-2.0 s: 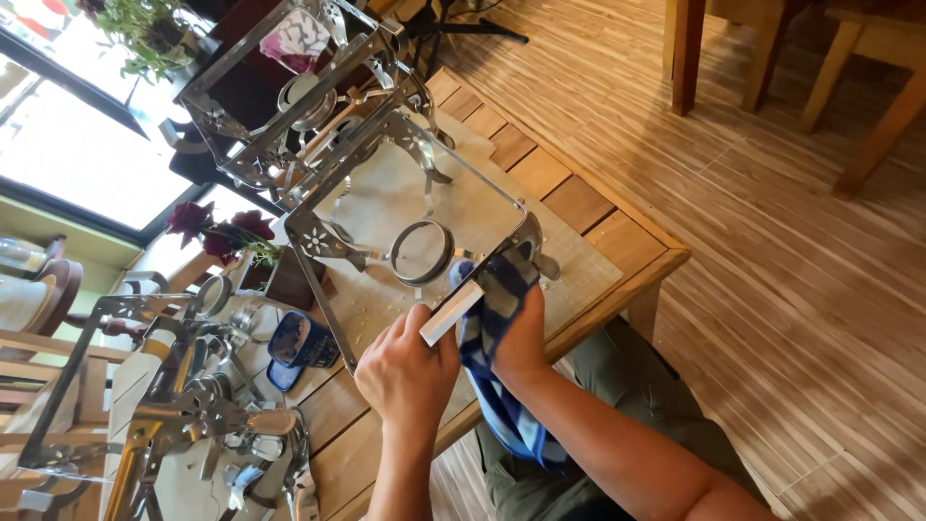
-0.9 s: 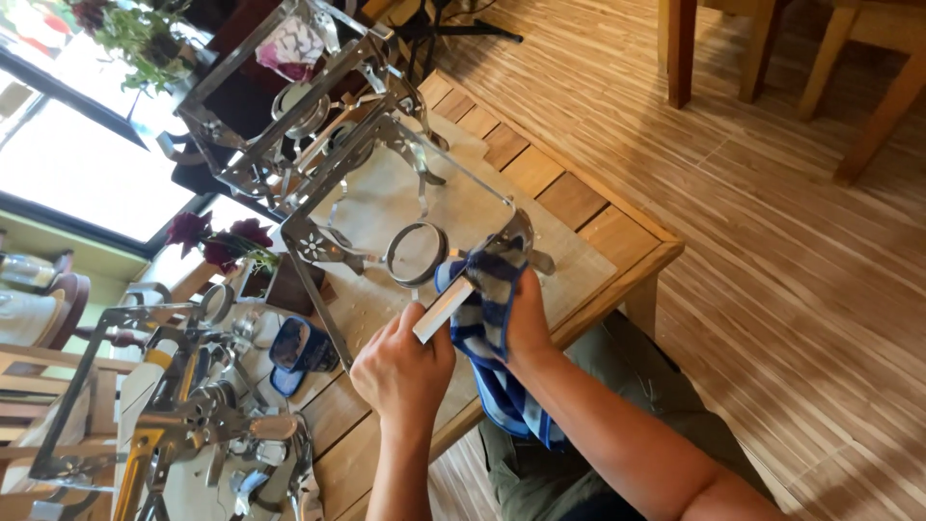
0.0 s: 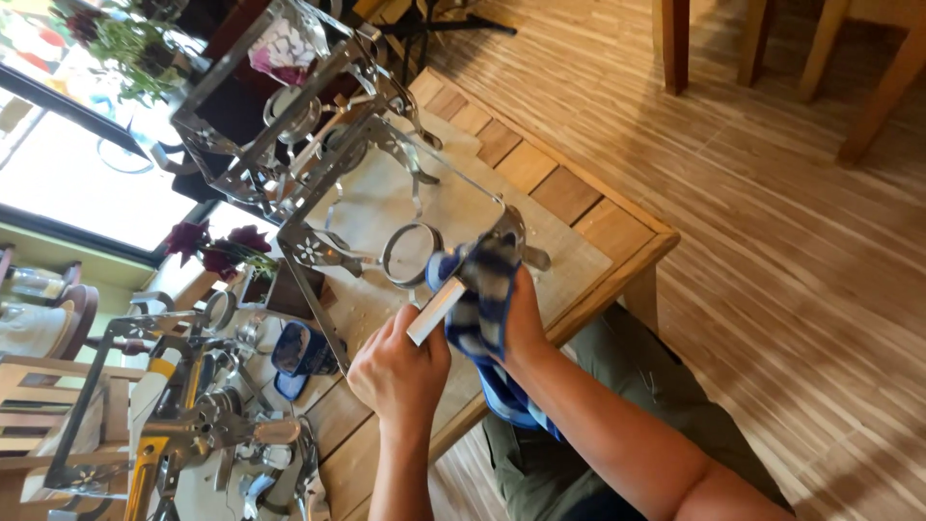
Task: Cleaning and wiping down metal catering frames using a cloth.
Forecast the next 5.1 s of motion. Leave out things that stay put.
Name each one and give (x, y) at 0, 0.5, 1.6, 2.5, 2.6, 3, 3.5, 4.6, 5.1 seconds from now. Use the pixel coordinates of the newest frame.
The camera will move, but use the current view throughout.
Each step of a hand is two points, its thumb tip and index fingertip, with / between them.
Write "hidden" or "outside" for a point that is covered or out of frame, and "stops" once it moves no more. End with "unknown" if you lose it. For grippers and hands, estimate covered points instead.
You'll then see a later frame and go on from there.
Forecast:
blue and grey striped cloth: (482, 311) (483, 313) (483, 321) (505, 314) (500, 302) (491, 310) (472, 323) (485, 331) (494, 303)
left hand: (435, 314)/(420, 319) (429, 316)/(417, 332) (429, 316)/(419, 322) (426, 314)/(416, 327) (426, 313)/(416, 329) (430, 320)/(415, 328) (433, 333)/(420, 315) (434, 332)/(415, 312) (435, 318)/(422, 309)
right hand: (487, 260)/(474, 261) (488, 260)/(471, 263) (483, 259)/(467, 268) (500, 264)/(489, 264) (499, 257)/(491, 258) (502, 271)/(490, 271) (478, 275)/(459, 289) (481, 299)/(466, 305) (490, 301)/(482, 284)

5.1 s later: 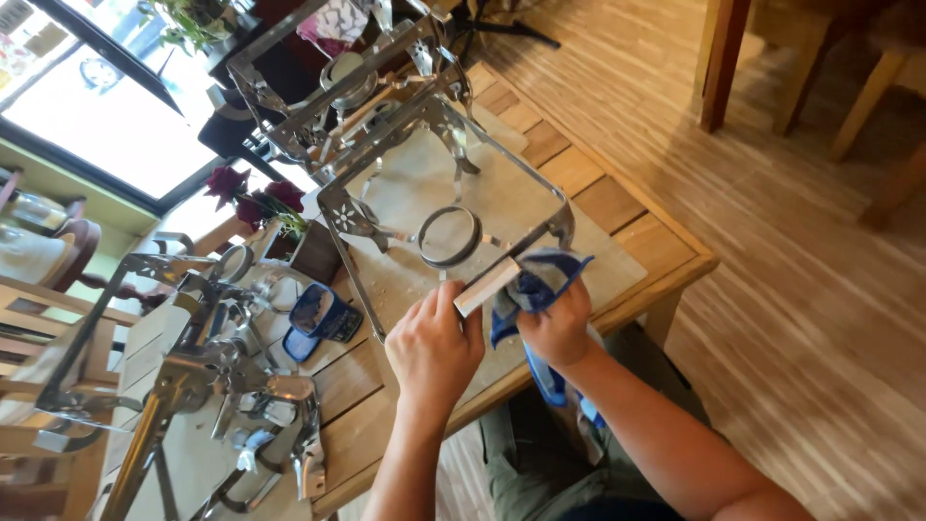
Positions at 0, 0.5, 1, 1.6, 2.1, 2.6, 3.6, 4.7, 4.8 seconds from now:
blue and grey striped cloth: (532, 297) (549, 292) (519, 305) (506, 315) (500, 322) (497, 318) (508, 315) (536, 326) (534, 327)
square steel chafing dish frame: (443, 229) (413, 231) (391, 246) (384, 251) (379, 259) (375, 260) (459, 222) (473, 226) (472, 226)
left hand: (476, 301)/(464, 290) (460, 310)/(447, 299) (442, 311)/(448, 303) (439, 315)/(444, 314) (435, 321)/(444, 315) (432, 319)/(440, 318) (466, 284)/(465, 297) (521, 256)/(519, 265) (522, 255)/(522, 265)
right hand: (527, 294)/(524, 276) (529, 264)/(541, 240) (465, 298)/(462, 284) (462, 301)/(467, 294) (460, 302)/(457, 289) (465, 299)/(463, 290) (488, 308)/(488, 302) (532, 279)/(530, 293) (533, 280)/(529, 288)

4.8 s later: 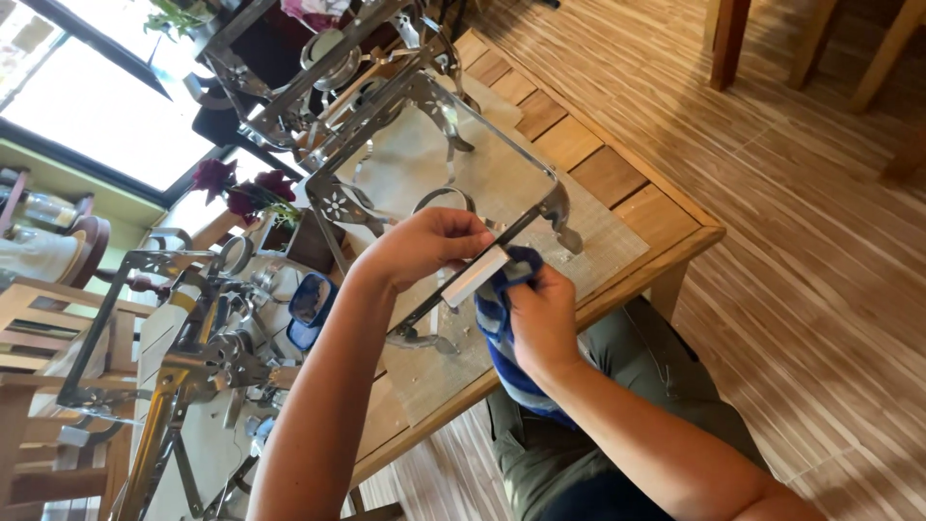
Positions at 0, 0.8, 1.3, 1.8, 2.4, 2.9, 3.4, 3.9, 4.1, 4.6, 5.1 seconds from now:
blue and grey striped cloth: (501, 311) (471, 310) (446, 352) (426, 366) (436, 368) (464, 352) (527, 307) (547, 242) (562, 247) (540, 274) (551, 273)
square steel chafing dish frame: (437, 210) (416, 216) (372, 227) (349, 248) (370, 233) (389, 224) (379, 219) (368, 228) (371, 223) (382, 220) (395, 216)
left hand: (489, 238)/(491, 247) (463, 255)/(463, 265) (361, 269)/(368, 262) (346, 341)/(341, 354) (359, 334)/(351, 346) (362, 330)/(358, 341) (383, 327)/(362, 312) (440, 314)/(410, 291) (434, 313)/(408, 299) (435, 316)/(408, 308) (443, 315)/(415, 309)
right hand: (499, 263)/(494, 272) (444, 306)/(455, 285) (437, 337)/(440, 329) (411, 307)/(407, 300) (410, 331)/(405, 320) (448, 278)/(445, 271) (538, 240)/(536, 242) (453, 259)/(460, 245) (460, 243)/(468, 230) (465, 248)/(471, 235) (471, 250)/(482, 237)

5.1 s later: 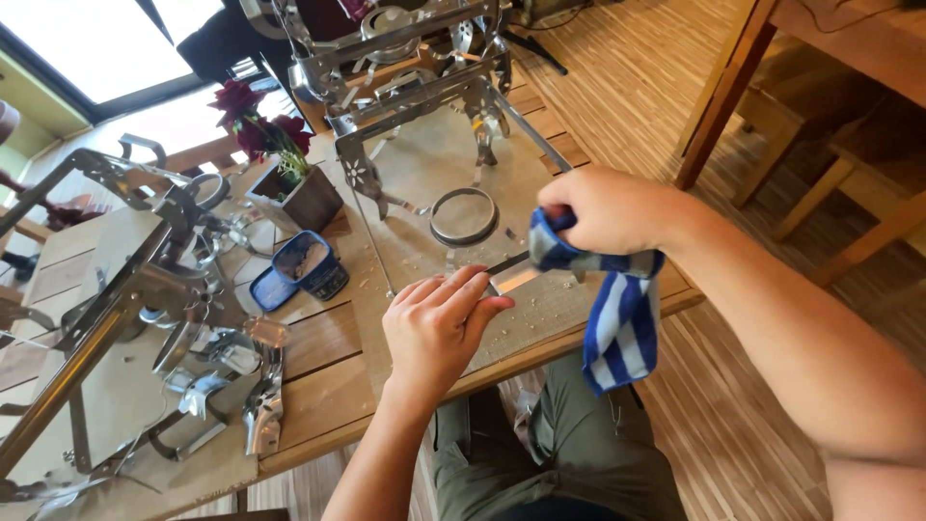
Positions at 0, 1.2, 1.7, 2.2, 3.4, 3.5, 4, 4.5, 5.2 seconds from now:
blue and grey striped cloth: (613, 292) (577, 333) (666, 396) (645, 400) (623, 363) (616, 343) (603, 315) (582, 300) (580, 305)
square steel chafing dish frame: (464, 201) (482, 214) (482, 214) (482, 214) (482, 214) (482, 214) (486, 212) stops
left hand: (511, 300)/(482, 287) (487, 343)/(482, 338) (521, 285)/(518, 272) (523, 264)/(514, 267) (535, 304)/(522, 296) (515, 278)/(496, 261) (508, 269)/(513, 276) stops
right hand: (545, 250)/(556, 243) (586, 318)/(571, 317) (688, 336)/(651, 327) (690, 368)/(644, 352) (659, 334)/(617, 322) (648, 316)/(604, 307) (615, 295)/(571, 283) (601, 293)/(562, 283) (604, 295)/(570, 283)

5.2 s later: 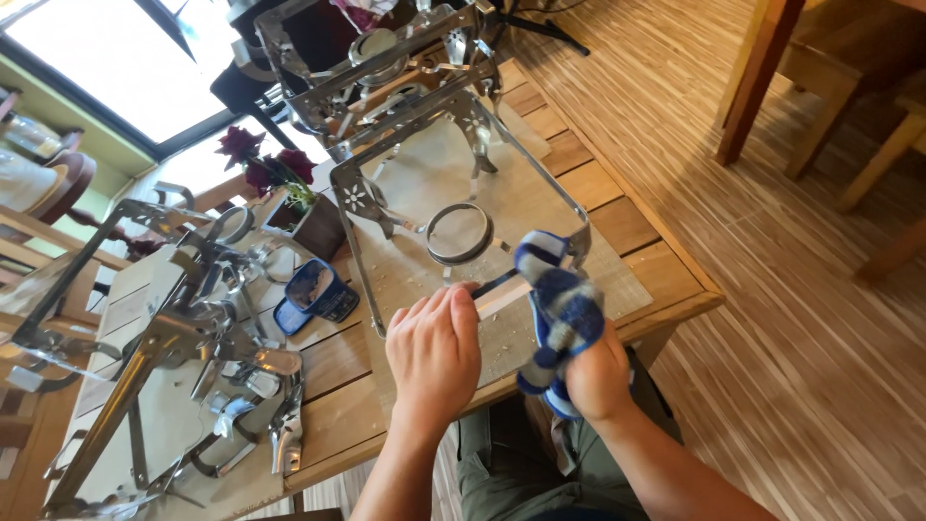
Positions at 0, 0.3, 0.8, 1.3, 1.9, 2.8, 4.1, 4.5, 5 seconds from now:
blue and grey striped cloth: (557, 311) (555, 310) (542, 292) (540, 304) (545, 306) (499, 350) (436, 391) (433, 390) (462, 398)
square steel chafing dish frame: (456, 221) (455, 222) (449, 228) (446, 229) (456, 225) (466, 221) (447, 224) (435, 225) (439, 228)
left hand: (460, 292)/(477, 292) (459, 293)/(476, 292) (459, 297)/(470, 301) (458, 296)/(465, 306) (471, 278)/(470, 302) (520, 258)/(518, 261) (388, 325)/(397, 305) (381, 340)/(391, 305) (396, 352)/(397, 304)
right hand: (580, 300)/(546, 289) (577, 310)/(553, 299) (527, 282)/(531, 265) (523, 284)/(533, 268) (532, 293)/(537, 289) (506, 290)/(502, 290) (415, 326)/(409, 320) (412, 326)/(403, 316) (449, 322)/(444, 307)

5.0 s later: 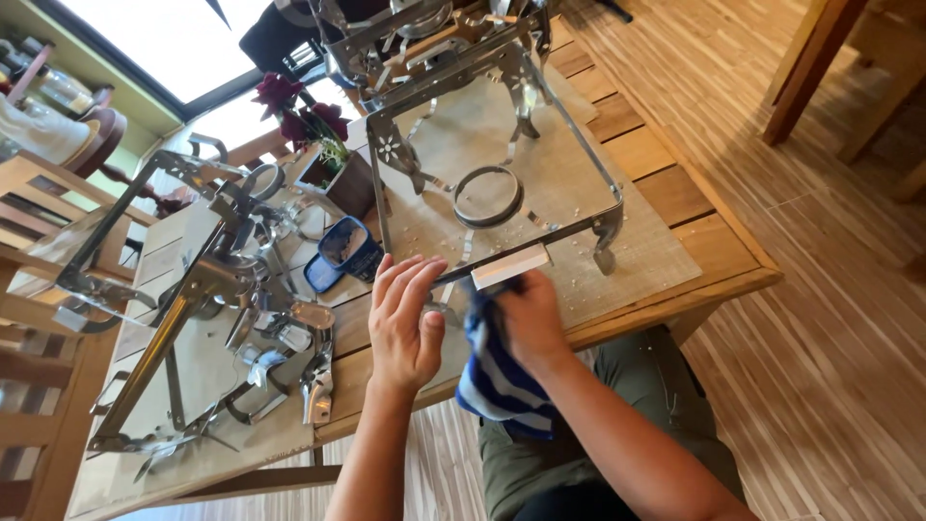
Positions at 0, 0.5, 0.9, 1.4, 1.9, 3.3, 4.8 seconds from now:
blue and grey striped cloth: (495, 362) (513, 344) (506, 354) (491, 360) (531, 351) (593, 266) (705, 337)
square steel chafing dish frame: (489, 182) (488, 185) (492, 182) (497, 183) (492, 186) (496, 185) (531, 173)
left hand: (439, 308)/(438, 261) (444, 275)/(439, 282) (445, 274)/(440, 281) (447, 273)/(442, 281) (450, 276)/(443, 283) (439, 262)/(439, 286) (577, 298)/(557, 248)
right hand: (484, 286)/(481, 269) (508, 257)/(511, 244) (491, 276)/(488, 262) (486, 293)/(465, 304) (533, 300)/(523, 293) (594, 241)/(600, 219) (741, 309)/(724, 283)

